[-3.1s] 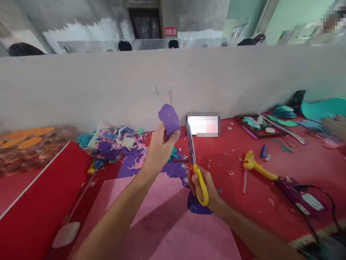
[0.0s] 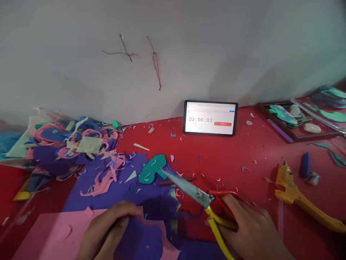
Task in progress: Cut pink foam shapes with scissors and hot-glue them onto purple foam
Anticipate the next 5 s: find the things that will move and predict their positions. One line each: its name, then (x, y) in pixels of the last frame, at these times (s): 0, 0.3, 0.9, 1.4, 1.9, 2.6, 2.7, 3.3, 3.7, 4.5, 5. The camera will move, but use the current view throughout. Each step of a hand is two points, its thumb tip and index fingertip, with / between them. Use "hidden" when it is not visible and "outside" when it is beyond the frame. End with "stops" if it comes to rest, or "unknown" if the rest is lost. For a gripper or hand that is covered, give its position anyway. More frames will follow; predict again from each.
purple foam cutout shape: hidden (147, 232) (146, 209) (161, 214) (163, 201) (162, 170) (162, 171) (148, 166) (153, 166) outside (214, 259)
scissors with yellow and red handles: (207, 203) (205, 193) (203, 183) (202, 183) (205, 175) (212, 171) (214, 172) (218, 176) (219, 176) (221, 178) (217, 186)
right hand: (213, 212)/(221, 211) (211, 202)/(224, 206) (216, 194)/(214, 184) (212, 192)/(211, 180) (214, 187)/(217, 181) (220, 182)/(224, 178) (222, 183)/(225, 178) (230, 178)/(232, 180) (232, 176)/(232, 177) (232, 178)/(228, 176) (217, 191)/(210, 184)

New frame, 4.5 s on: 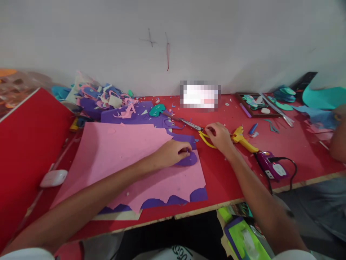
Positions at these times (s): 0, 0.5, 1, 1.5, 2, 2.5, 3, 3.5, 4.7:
dark red pen: (172, 118) (172, 118) (170, 116) (192, 120) (199, 134) (196, 139) (196, 139) (194, 143) (194, 145)
left hand: (188, 153)/(191, 153) (193, 166)/(193, 157) (196, 168)/(191, 160) (194, 173)/(196, 172) (190, 174)/(193, 170) (192, 175)/(195, 172) (192, 173)/(195, 171) (192, 176)/(195, 170) (192, 174)/(197, 166)
right hand: (207, 129)/(205, 130) (197, 131)/(194, 129) (172, 119)/(173, 117) (185, 122)/(187, 125) (193, 135)/(192, 139) (190, 142)/(185, 142) (188, 143)/(187, 144) (186, 147)/(190, 150) (186, 151)/(190, 152)

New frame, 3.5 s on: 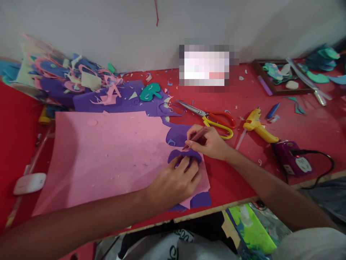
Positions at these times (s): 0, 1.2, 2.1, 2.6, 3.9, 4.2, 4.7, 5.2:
dark red pen: (196, 137) (195, 139) (198, 139) (199, 138) (204, 139) (205, 140) (206, 142) (205, 144)
right hand: (185, 142)/(191, 145) (185, 146)/(190, 146) (191, 144)/(193, 146) (192, 144)/(195, 145) (198, 144)/(201, 145) (200, 146)/(203, 147) (202, 149)/(204, 150) (204, 152)/(204, 153)

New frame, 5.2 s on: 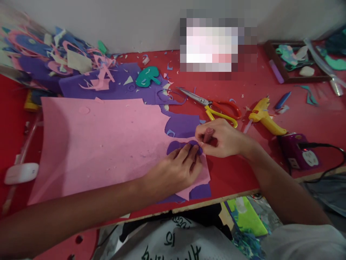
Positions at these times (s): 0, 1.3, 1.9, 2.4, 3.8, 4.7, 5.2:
purple foam cutout shape: (182, 147) (193, 151) (194, 152) (194, 151) (193, 154) (194, 152) (185, 148)
dark red pen: (207, 135) (235, 154) (226, 155) (223, 159) (213, 156) (225, 150) (243, 148)
left hand: (192, 164)/(198, 154) (190, 154)/(198, 154) (189, 154)/(199, 154) (189, 155)/(198, 154) (189, 155)/(195, 154) (189, 155)/(196, 154) (193, 168)/(193, 161)
right hand: (205, 144)/(205, 145) (222, 151)/(222, 152) (216, 153)/(216, 153) (213, 158)/(213, 160) (202, 159)/(203, 160) (216, 150)/(217, 151) (221, 142)/(220, 143)

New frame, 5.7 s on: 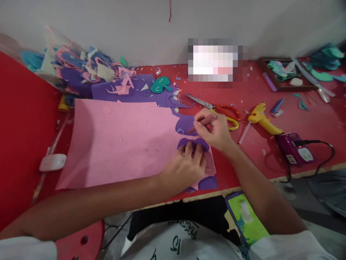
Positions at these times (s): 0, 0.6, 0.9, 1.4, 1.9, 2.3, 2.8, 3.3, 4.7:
purple foam cutout shape: (193, 145) (192, 145) (192, 146) (191, 146) (190, 146) (188, 146) (186, 147) (185, 146) (182, 147)
dark red pen: (204, 121) (199, 127) (197, 128) (196, 129) (194, 131) (193, 132) (192, 135) (190, 138) (194, 147)
left hand: (206, 167)/(201, 152) (199, 159)/(200, 152) (199, 159)/(199, 152) (210, 170)/(202, 151) (213, 175)/(201, 151) (213, 178)/(206, 150) (212, 180)/(206, 152) (212, 181)/(204, 153) (188, 148)/(183, 153)
right hand: (194, 122)/(195, 127) (193, 130)/(195, 133) (191, 132)/(194, 135) (187, 132)/(191, 134) (185, 133)/(189, 135) (183, 135)/(187, 137) (181, 139)/(185, 139) (180, 143)/(183, 144) (185, 151)/(185, 152)

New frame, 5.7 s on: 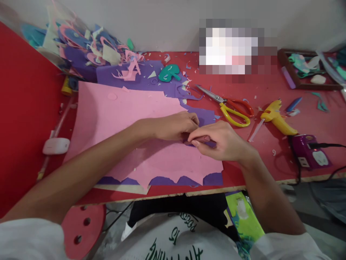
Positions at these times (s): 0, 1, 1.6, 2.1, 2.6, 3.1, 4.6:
purple foam cutout shape: (189, 141) (193, 143) (198, 139) (199, 140) (200, 142) (165, 102) (171, 88)
dark red pen: (201, 139) (209, 137) (239, 95) (216, 105) (218, 106) (228, 98) (192, 92)
large pink foam sheet: (137, 134) (137, 134) (137, 134) (137, 134) (137, 134) (137, 134) (145, 137)
left hand: (194, 140)/(189, 145) (194, 139)/(196, 147) (195, 117)/(198, 121) (194, 146)/(192, 134) (195, 146)/(203, 135) (156, 97)/(170, 91) (169, 76)/(172, 75)
right hand: (196, 143)/(193, 146) (205, 142)/(205, 147) (227, 96)/(221, 91) (213, 107)/(205, 101) (213, 103)/(207, 98) (224, 94)/(218, 91) (196, 116)/(184, 103)

